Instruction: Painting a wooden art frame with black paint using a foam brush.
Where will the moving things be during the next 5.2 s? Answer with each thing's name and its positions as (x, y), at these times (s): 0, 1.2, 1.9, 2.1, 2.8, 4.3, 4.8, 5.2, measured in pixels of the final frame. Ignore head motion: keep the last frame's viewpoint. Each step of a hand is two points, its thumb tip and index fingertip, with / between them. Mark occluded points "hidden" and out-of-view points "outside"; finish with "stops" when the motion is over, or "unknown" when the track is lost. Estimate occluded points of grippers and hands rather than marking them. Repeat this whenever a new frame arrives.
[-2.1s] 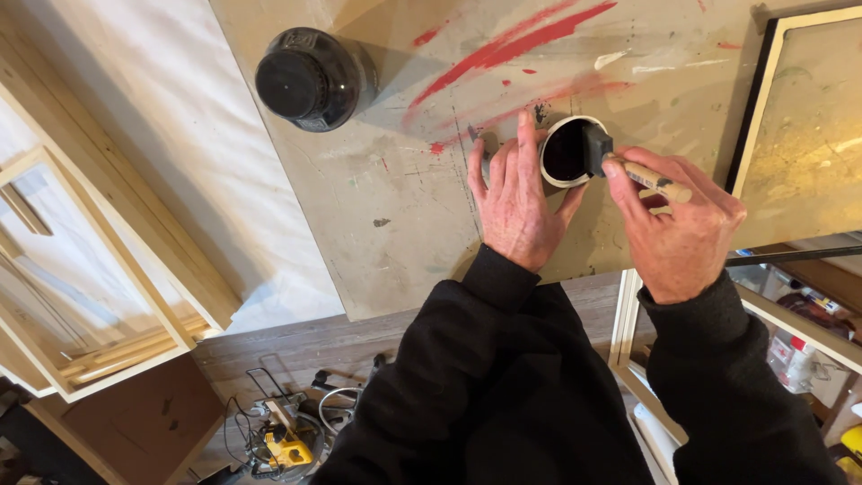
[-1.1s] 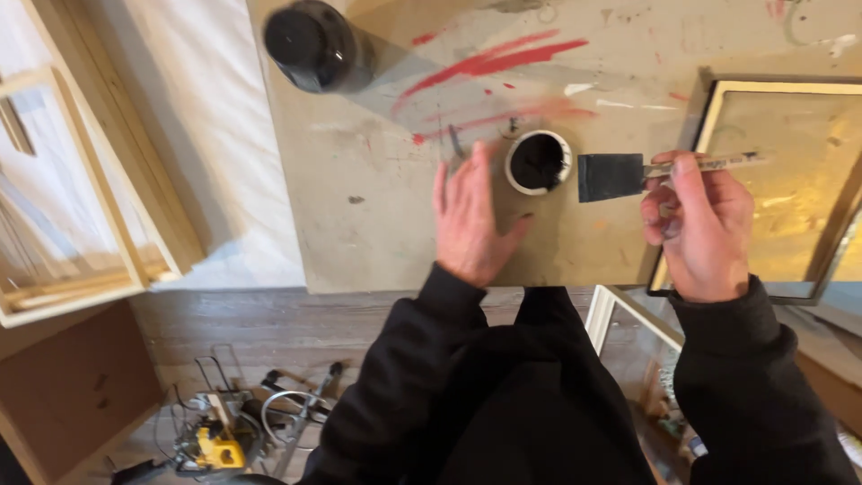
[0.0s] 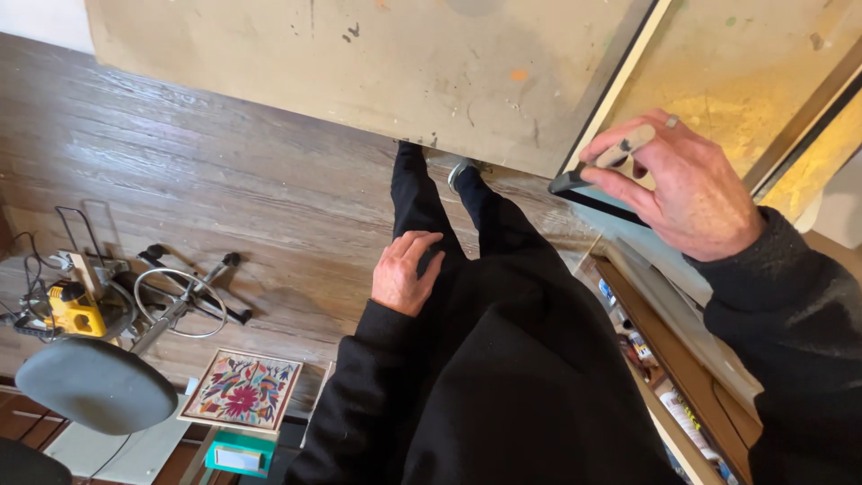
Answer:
foam brush with wooden handle: (601, 162) (673, 110) (695, 52) (668, 88) outside outside outside outside
left hand: (439, 255)/(437, 235) (437, 254)/(433, 234) (414, 251)/(411, 233) (398, 249)/(396, 234) (392, 242)/(390, 228) (390, 237)/(388, 223) stops
right hand: (587, 182)/(593, 156) (650, 121)/(667, 108) (669, 71)/(691, 69) (660, 83)/(682, 72) outside outside outside outside

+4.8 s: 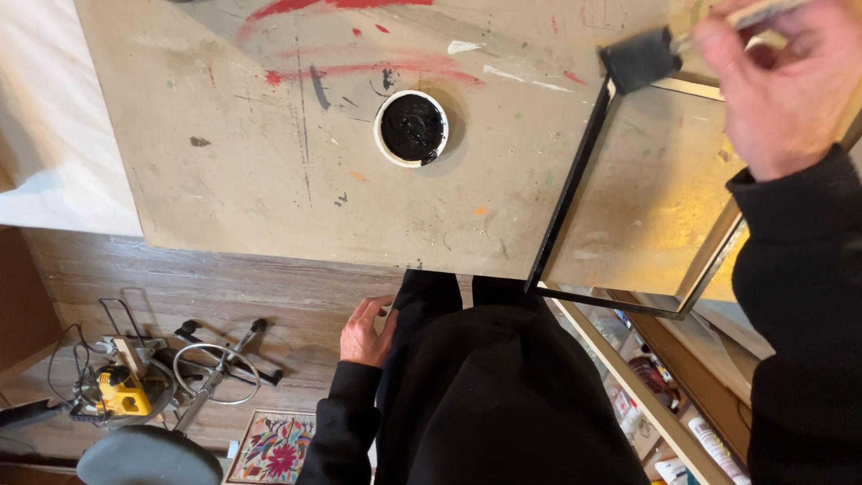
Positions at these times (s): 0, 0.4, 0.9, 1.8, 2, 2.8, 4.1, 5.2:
foam brush with wooden handle: (694, 38) (694, 14) (701, 23) (684, 18) (692, 7) (670, 99) (582, 245) (709, 4)
right hand: (698, 54)/(701, 53) (712, 17)/(712, 23) (703, 33)/(704, 37) (716, 8)/(709, 2) outside (661, 119)/(673, 95) (568, 257)/(577, 235) outside

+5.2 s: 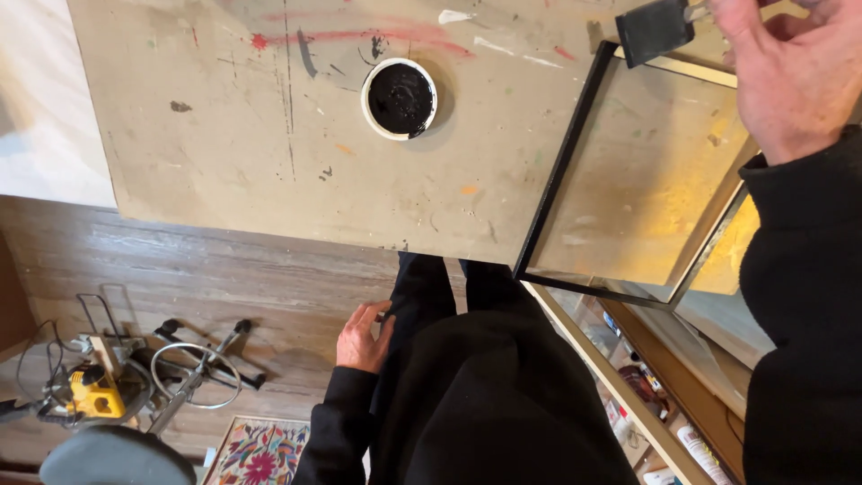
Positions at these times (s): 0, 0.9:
foam brush with wooden handle: (700, 12) (677, 36)
right hand: (732, 4)/(731, 1) (708, 40)/(706, 31)

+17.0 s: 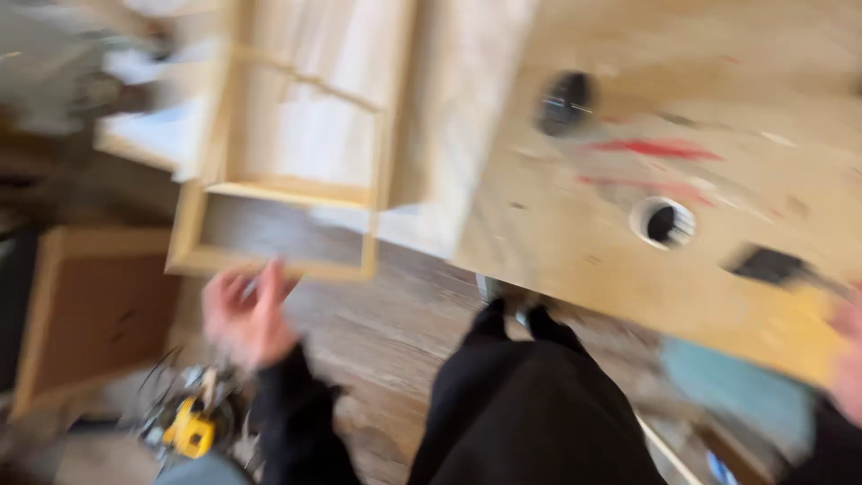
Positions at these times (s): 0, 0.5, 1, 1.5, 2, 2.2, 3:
foam brush with wooden handle: hidden (724, 238) (705, 235) (714, 231) (710, 228) (715, 239) (690, 281)
unpainted wooden frame: (290, 172) (575, 265) (617, 254) stops
left hand: (280, 264)/(257, 267) (516, 366)/(497, 359) (554, 342)/(544, 332) (559, 343)/(550, 334) (562, 344)/(552, 332) (562, 343)/(551, 331) (557, 348)/(551, 324)

